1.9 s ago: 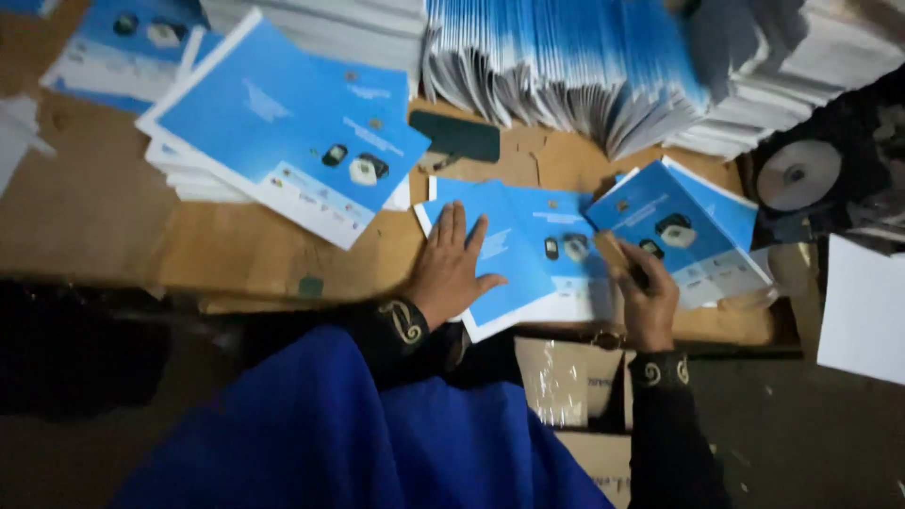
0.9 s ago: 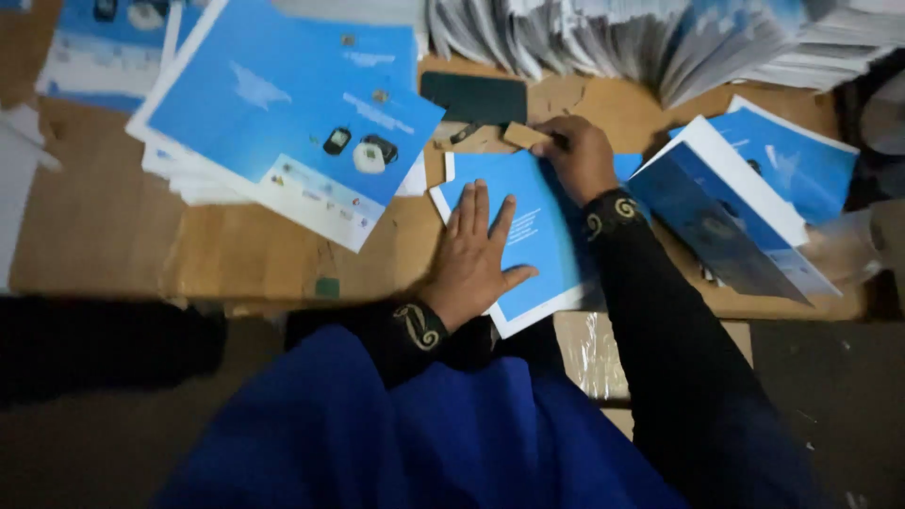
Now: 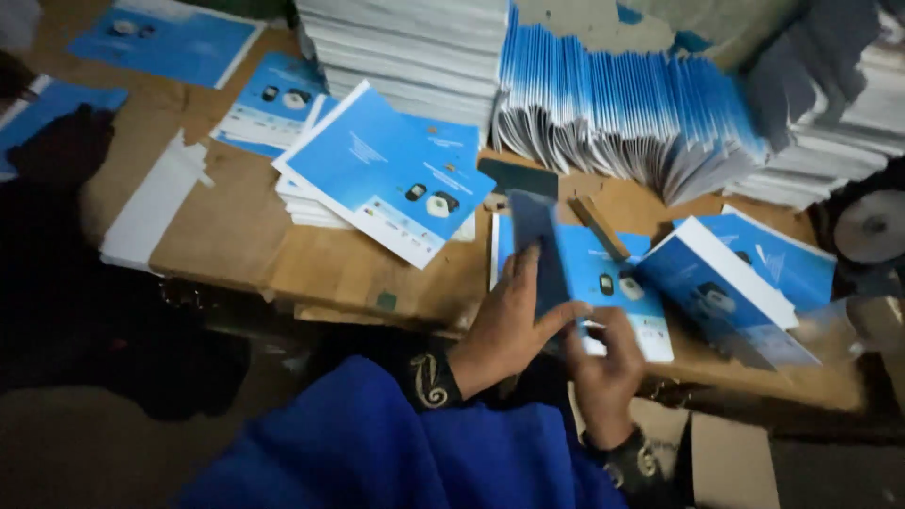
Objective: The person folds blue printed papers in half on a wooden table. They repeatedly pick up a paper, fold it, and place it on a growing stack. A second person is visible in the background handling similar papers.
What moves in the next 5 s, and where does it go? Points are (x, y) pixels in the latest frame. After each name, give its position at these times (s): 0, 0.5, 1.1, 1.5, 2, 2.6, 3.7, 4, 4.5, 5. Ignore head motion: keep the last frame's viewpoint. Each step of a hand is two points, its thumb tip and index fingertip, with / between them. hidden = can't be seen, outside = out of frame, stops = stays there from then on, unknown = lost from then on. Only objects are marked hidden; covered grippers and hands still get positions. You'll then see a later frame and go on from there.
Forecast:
bunch of blue printed sheets: (546, 266) (530, 291) (531, 310) (534, 314) (533, 322) (482, 274) (543, 324) (541, 314) (542, 302) (545, 291)
left hand: (578, 303)/(542, 239) (474, 274)/(486, 253) (474, 279)/(489, 262) (475, 282)/(491, 266) (506, 311)/(502, 273) (467, 270)/(476, 253) (511, 298)/(517, 302) (507, 287)/(504, 292) (480, 278)/(475, 278) (518, 299)/(483, 235)
right hand: (572, 325)/(577, 318) (582, 329)/(590, 303) (584, 330)/(573, 331) (581, 335)/(576, 347) (596, 325)/(589, 337) (697, 332)/(694, 347) (609, 322)/(598, 345) (638, 320)/(632, 341) (637, 313)/(625, 330) (553, 313)/(584, 286)

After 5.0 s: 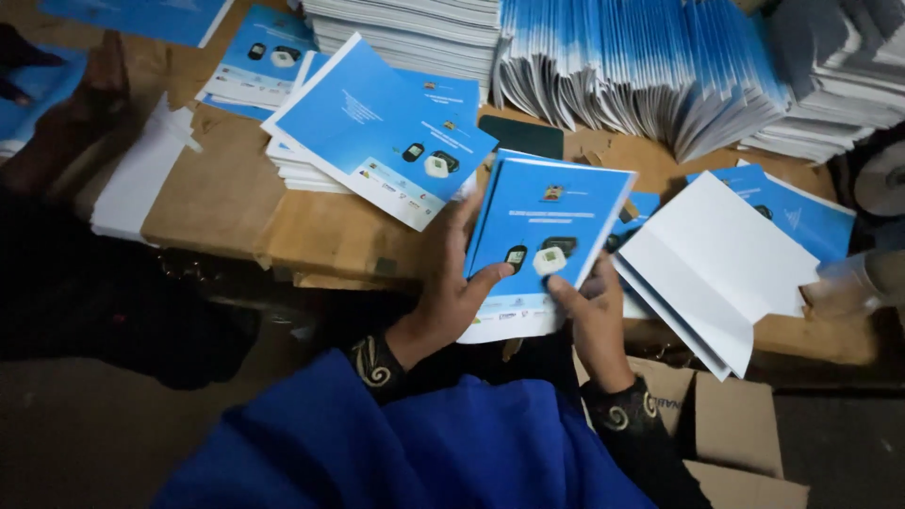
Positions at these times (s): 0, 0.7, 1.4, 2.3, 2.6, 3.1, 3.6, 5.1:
small wooden block: (614, 192) (614, 192) (614, 192) (640, 190) (594, 216) (549, 251) (568, 202) (639, 168)
bunch of blue printed sheets: (544, 247) (542, 218) (557, 256) (595, 248) (592, 251) (596, 237) (592, 239) (565, 255)
loose pile of folded blue covers: (710, 271) (710, 271) (763, 205) (733, 227) stops
left hand: (516, 255)/(477, 189) (521, 235)/(490, 203) (539, 250)/(523, 236) (585, 238)/(565, 212) (566, 269)/(560, 235) (539, 294)/(544, 279) (535, 300)/(546, 271) (543, 260)/(523, 239)
right hand: (554, 271)/(586, 243) (584, 286)/(604, 266) (779, 208)/(818, 158) (634, 207)/(642, 184) (589, 224)/(595, 207) (550, 262)/(553, 247) (572, 211)/(574, 202) (631, 193)/(627, 175)

